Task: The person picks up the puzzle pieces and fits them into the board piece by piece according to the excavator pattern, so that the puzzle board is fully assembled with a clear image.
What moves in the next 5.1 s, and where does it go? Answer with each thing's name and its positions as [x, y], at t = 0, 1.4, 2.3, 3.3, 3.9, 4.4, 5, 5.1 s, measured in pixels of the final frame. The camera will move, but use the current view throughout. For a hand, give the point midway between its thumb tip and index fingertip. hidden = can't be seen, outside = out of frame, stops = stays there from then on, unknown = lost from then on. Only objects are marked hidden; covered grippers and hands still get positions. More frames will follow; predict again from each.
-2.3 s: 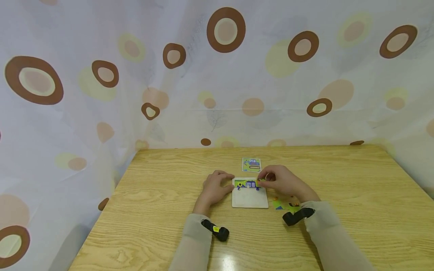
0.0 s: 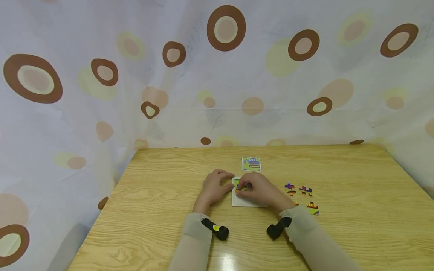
right hand: [241, 190] [242, 190] [243, 189] [244, 190] [247, 190] [251, 187] [265, 181] [268, 180]

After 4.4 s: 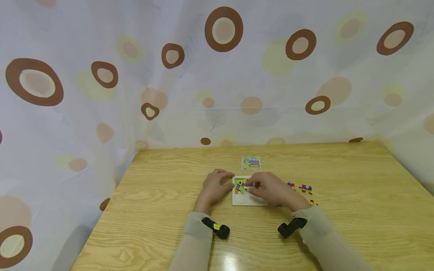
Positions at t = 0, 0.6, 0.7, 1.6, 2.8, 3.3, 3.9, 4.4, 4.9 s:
purple and red puzzle piece with excavator body: [290, 185] [290, 185] [290, 185] [290, 185] [289, 186] [283, 183] [276, 183] [268, 184] [260, 187]
right hand: [251, 186] [265, 180] [267, 179] [285, 181] [289, 183] [285, 181] [278, 181] [269, 182] [262, 186]

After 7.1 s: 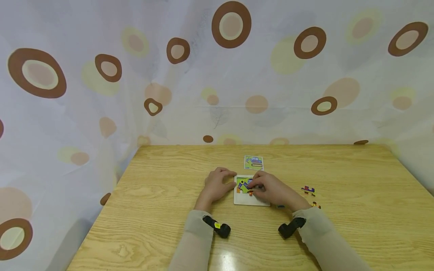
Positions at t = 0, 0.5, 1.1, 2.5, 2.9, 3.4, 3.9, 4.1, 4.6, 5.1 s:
right hand: [254, 188] [254, 188] [254, 188] [267, 178] [278, 176] [293, 176] [305, 182] [307, 185] [309, 188] [309, 189]

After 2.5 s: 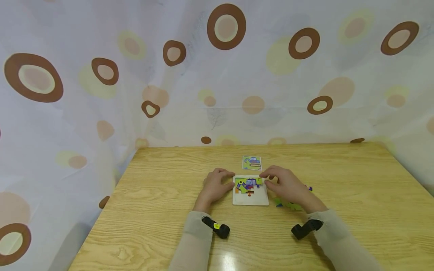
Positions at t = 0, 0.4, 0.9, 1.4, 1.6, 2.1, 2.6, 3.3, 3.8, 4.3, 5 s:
purple puzzle piece with red stripe and excavator rear: [308, 188] [308, 188] [308, 188] [308, 188] [308, 188] [307, 189] [307, 190] [297, 184] [286, 181] [275, 183] [261, 184]
right hand: [265, 178] [276, 176] [291, 175] [302, 181] [305, 183] [306, 187] [307, 187] [297, 183] [287, 180] [276, 183] [263, 185]

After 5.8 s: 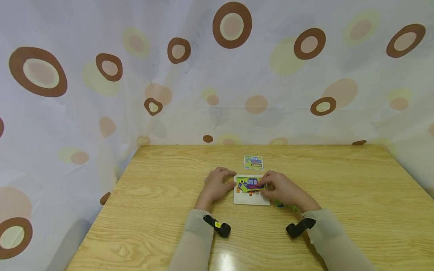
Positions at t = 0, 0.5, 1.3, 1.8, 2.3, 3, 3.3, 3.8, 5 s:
right hand: [261, 187] [261, 188] [261, 187] [261, 188] [261, 188] [262, 188] [263, 188] [270, 182] [280, 198]

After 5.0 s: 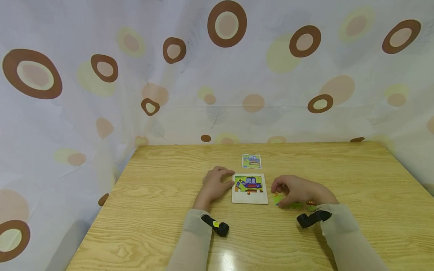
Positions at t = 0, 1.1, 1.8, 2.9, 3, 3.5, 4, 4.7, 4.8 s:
green puzzle piece with blue corner and orange tab: [277, 199] [274, 191] [267, 186] [247, 188] [245, 188] [240, 189] [240, 194] stops
right hand: [277, 197] [273, 188] [267, 185] [251, 187] [249, 187] [244, 188] [243, 192] stops

